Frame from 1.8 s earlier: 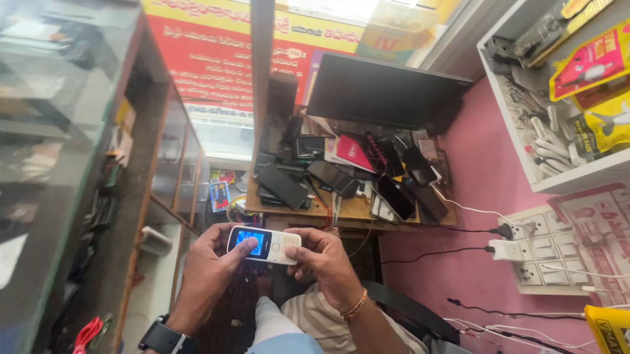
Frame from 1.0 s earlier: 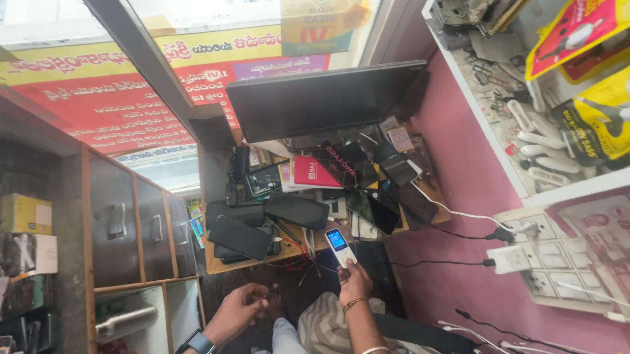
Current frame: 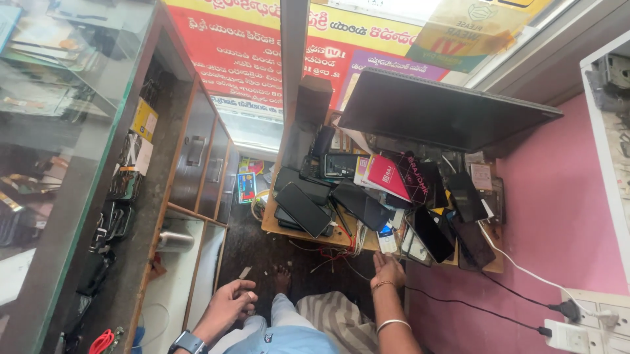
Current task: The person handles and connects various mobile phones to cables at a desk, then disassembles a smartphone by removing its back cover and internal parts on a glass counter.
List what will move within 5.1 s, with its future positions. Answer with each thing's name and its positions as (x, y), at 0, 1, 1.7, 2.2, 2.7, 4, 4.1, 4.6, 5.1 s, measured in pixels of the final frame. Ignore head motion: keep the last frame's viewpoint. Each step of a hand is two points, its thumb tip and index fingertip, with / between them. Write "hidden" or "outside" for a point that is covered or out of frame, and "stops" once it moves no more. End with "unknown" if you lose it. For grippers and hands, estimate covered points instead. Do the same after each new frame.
rubber-banded phone and screen with pink lettering: (418, 179) (418, 179) (418, 179) (418, 179) (413, 168) (389, 170) (392, 172) (370, 173) (366, 180)
left hand: (251, 296)/(253, 286) (235, 296)/(238, 288) (257, 276)/(261, 269) (343, 200)/(347, 194) (334, 200)/(336, 194) (376, 157)/(383, 152) (377, 156)/(380, 150) (350, 130)/(354, 118) (365, 198)/(372, 173)
right hand: (388, 254)/(388, 254) (376, 241)/(391, 231) (383, 244)/(393, 228) (409, 217)/(411, 209) (410, 186)/(423, 169) (382, 198)/(417, 160) (382, 199)/(411, 161) (407, 188)/(374, 180) (395, 207)/(378, 195)

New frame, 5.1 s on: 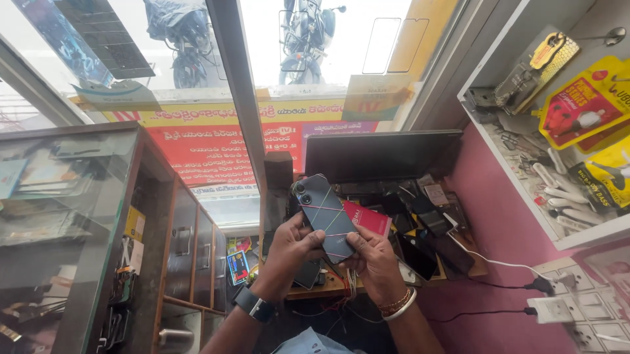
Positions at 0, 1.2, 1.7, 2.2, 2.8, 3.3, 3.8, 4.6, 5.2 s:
rubber-banded phone and screen with pink lettering: (326, 218) (270, 254) (262, 267) (340, 227) (364, 212) (357, 212) (377, 198) (345, 208) (386, 193)
flat red box: (366, 220) (366, 220) (366, 220) (366, 220) (366, 220) (352, 222) (371, 202) (342, 214) (384, 201)
flat pink and white box: (340, 217) (340, 217) (340, 217) (340, 217) (340, 217) (340, 217) (340, 217) (338, 218) (389, 208)
left hand: (324, 230)/(327, 212) (246, 220)/(263, 214) (251, 236)/(246, 247) (303, 218)/(310, 214) (265, 260)/(269, 257) (284, 242)/(290, 240) (270, 251)/(276, 249) (253, 272)/(258, 268) (259, 270)/(264, 267)
right hand: (353, 233)/(339, 228) (306, 273)/(300, 257) (301, 288)/(299, 270) (366, 248)/(364, 236) (382, 230)/(375, 220) (364, 234)/(366, 203) (378, 219)/(385, 198) (348, 232)/(354, 199) (384, 215)/(396, 195)

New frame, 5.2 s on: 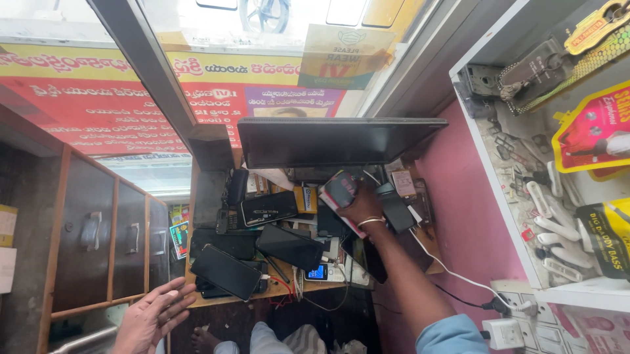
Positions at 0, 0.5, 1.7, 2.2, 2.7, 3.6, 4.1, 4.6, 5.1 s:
rubber-banded phone and screen with pink lettering: (342, 189) (360, 194) (367, 202) stops
flat red box: (338, 201) (356, 211) stops
black smartphone with white sticker: hidden hidden (350, 210) (349, 210) (335, 210) (321, 213) stops
dark smartphone with lavender wallpaper: (290, 247) (290, 247) (290, 247) (290, 247) (290, 247) (279, 245) (276, 242) (290, 229) (287, 225)
left hand: (170, 292)/(180, 282) (184, 288)/(195, 279) (155, 294)/(172, 284) (165, 286)/(181, 276) (164, 283)/(179, 273) (184, 297)/(198, 284) (176, 302)/(189, 287) (168, 303)/(182, 289) (167, 307)/(183, 293)
right hand: (338, 212)/(355, 187) (349, 207)/(369, 189) (352, 208)/(348, 208) (362, 214)/(344, 207) (329, 220)/(338, 210) (287, 265)/(297, 229) (285, 263)/(291, 230) (295, 249)/(303, 214) (290, 247)/(303, 212)

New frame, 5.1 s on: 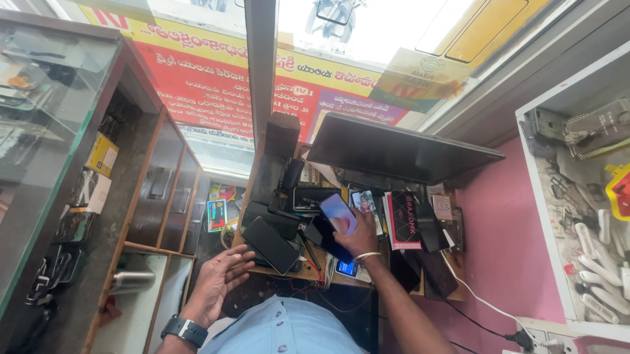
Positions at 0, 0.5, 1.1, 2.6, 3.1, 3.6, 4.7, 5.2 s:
dark smartphone with lavender wallpaper: (339, 214) (323, 221) (365, 207) (369, 214) stops
teal Redmi smartphone: (326, 238) (326, 238) (326, 238) (331, 228) (344, 231) (316, 237) (272, 242) (280, 221)
white charging cable: (354, 309) (354, 309) (354, 309) (353, 303) (359, 300) (358, 305) (307, 312) (307, 298)
left hand: (234, 254)/(245, 248) (233, 265)/(243, 258) (228, 279)/(235, 273) (252, 274)/(262, 269) (268, 254)/(277, 249) (298, 224)/(307, 225) (233, 208)/(282, 206) (242, 186)/(295, 187)
right hand: (335, 235)/(353, 207) (321, 242)/(337, 214) (357, 221)/(377, 206) (329, 248)/(339, 224) (359, 221)/(334, 231) (347, 220)/(327, 226) (319, 278)/(313, 268) (317, 262)/(310, 256)

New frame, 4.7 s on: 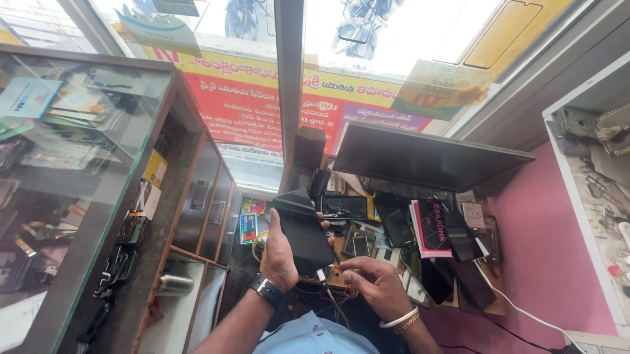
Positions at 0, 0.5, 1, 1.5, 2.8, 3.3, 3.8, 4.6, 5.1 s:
teal Redmi smartphone: (303, 232) (310, 210) (315, 203) (315, 173) (309, 210) (272, 251) (255, 333) (356, 252) (353, 244)
white charging cable: (336, 307) (336, 294) (332, 287) (337, 255) (354, 293) (323, 326) outside (361, 326) (372, 322)
left hand: (268, 208)/(312, 206) (276, 185)/(323, 188) (281, 172)/(330, 178) (277, 143)/(327, 144) (294, 205)/(290, 185) (257, 246)/(262, 225) (259, 307)/(269, 294) (263, 295)/(276, 286) (239, 349)/(241, 343)
right hand: (347, 274)/(341, 266) (344, 260)/(338, 255) (322, 263)/(323, 259) (329, 230)/(327, 225) (340, 246)/(335, 249) (317, 277)/(320, 276) outside (356, 275)/(371, 252) (361, 266)/(372, 241)

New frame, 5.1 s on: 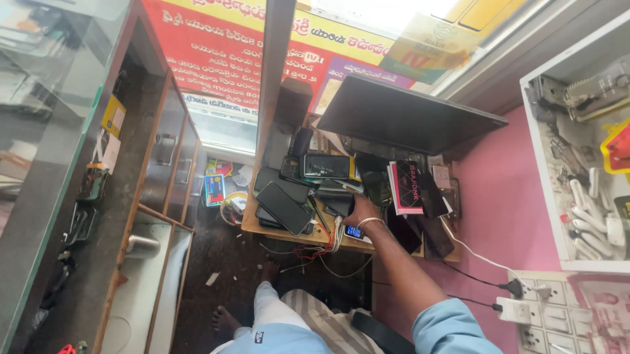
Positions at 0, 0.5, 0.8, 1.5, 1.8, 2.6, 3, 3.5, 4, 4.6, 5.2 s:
teal Redmi smartphone: (336, 200) (333, 160) stops
white charging cable: (352, 273) (352, 273) (352, 273) (352, 273) (352, 273) (372, 317) (371, 323) (366, 328) (364, 336) (360, 337) (364, 329)
left hand: (222, 304)/(221, 298) (233, 320)/(231, 310) (227, 320)/(226, 309) (239, 307)/(234, 298) (234, 341)/(221, 330) (338, 327)/(327, 321) (329, 341)/(322, 337) (305, 345)/(300, 346) unknown
right hand: (342, 221)/(352, 197) (354, 323)/(363, 298) (368, 337)/(372, 322) (390, 332)/(393, 322) (357, 307)/(375, 309) (366, 303)/(366, 298) (356, 305)/(355, 301) (347, 310)/(348, 305) (345, 314)/(344, 309) (346, 318)/(345, 310) (356, 305)/(353, 298)

